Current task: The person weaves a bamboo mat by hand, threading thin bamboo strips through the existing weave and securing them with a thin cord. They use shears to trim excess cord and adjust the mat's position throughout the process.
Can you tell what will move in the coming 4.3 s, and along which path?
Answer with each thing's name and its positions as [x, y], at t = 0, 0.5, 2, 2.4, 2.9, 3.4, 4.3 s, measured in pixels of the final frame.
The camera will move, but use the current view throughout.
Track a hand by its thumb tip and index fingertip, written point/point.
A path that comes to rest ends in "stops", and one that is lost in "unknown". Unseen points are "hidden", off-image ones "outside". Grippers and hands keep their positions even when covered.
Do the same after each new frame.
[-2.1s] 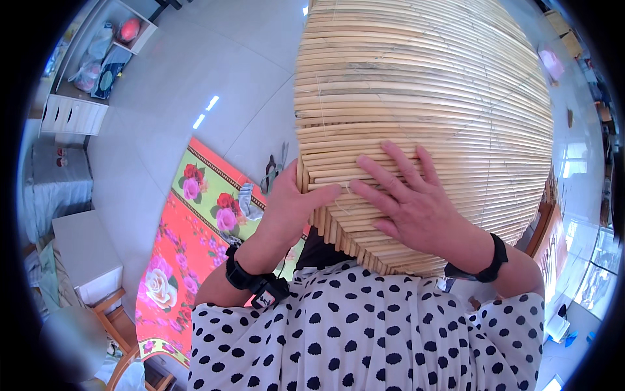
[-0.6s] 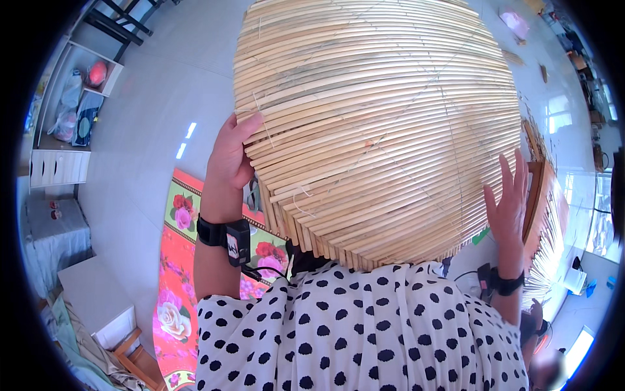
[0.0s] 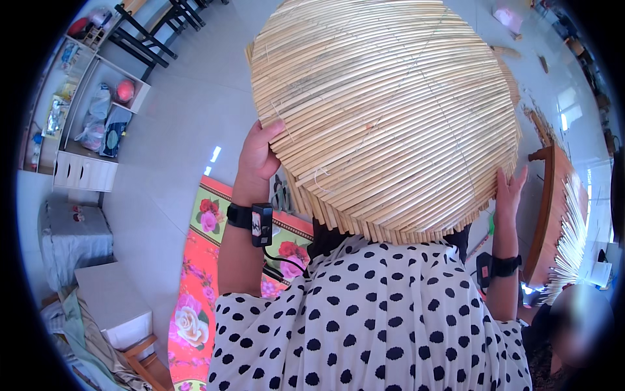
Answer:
round woven bamboo mat: [389, 109] [383, 105] [375, 80] [392, 89] [374, 103] [379, 133] [383, 123]
left hand: [281, 121]/[288, 105] [276, 131]/[280, 112] [283, 140]/[280, 115] [288, 120]/[293, 98] [294, 135]/[298, 121] [322, 178]/[328, 173] [362, 193]/[361, 183]
right hand: [501, 169]/[522, 166] [510, 138]/[525, 141] [511, 117]/[525, 118] [536, 137]/[551, 139] [500, 117]/[515, 116] [482, 110]/[489, 103] [409, 197]/[402, 178]

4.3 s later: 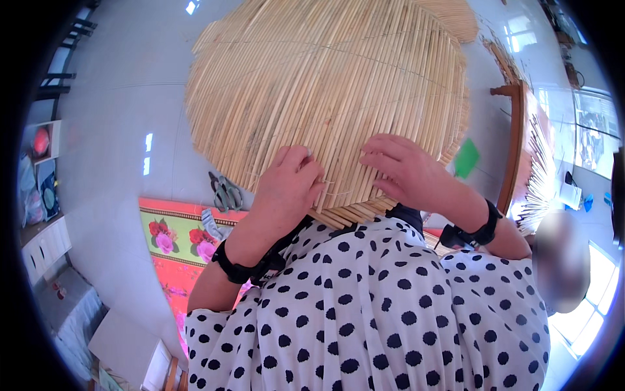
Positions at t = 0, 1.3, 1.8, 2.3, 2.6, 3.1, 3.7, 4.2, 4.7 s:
round woven bamboo mat: [327, 86] [343, 92] [356, 88] [344, 92] [345, 90] [353, 87] [397, 31] outside outside
left hand: [319, 188]/[315, 176] [263, 174]/[259, 170] [315, 205]/[337, 174] [338, 212]/[361, 189] [339, 211]/[361, 182] [349, 226]/[357, 179] [272, 138]/[313, 65] outside unknown
right hand: [380, 182]/[368, 161] [432, 173]/[428, 159] [472, 152]/[476, 130] [442, 162]/[424, 163] [406, 181]/[389, 180] [400, 165]/[384, 161] [454, 129]/[413, 118] [449, 25]/outside outside

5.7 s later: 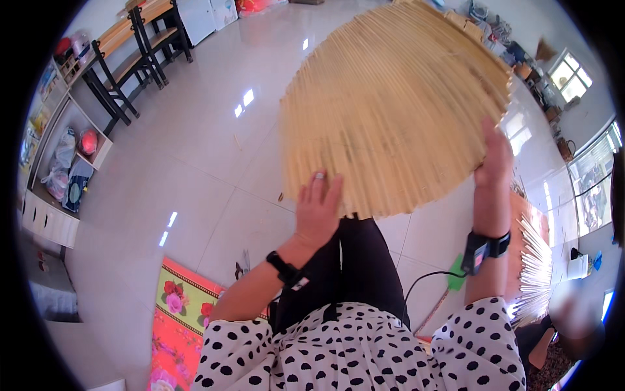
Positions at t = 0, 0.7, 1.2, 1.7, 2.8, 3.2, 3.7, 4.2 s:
round woven bamboo mat: [395, 112] [332, 188] [321, 191] [336, 201] [348, 197] [347, 199] stops
left hand: [332, 205]/[334, 179] [237, 230]/[248, 216] [233, 232]/[244, 214] [239, 221]/[249, 205] [349, 280]/[356, 258] [365, 269]/[365, 262] [366, 259]/[365, 258] [349, 269]/[357, 258]
right hand: [480, 119]/[474, 114] [362, 256]/[361, 245] [354, 249]/[353, 248] [356, 267]/[355, 264] [362, 269]/[360, 264] [363, 274]/[364, 266] stops

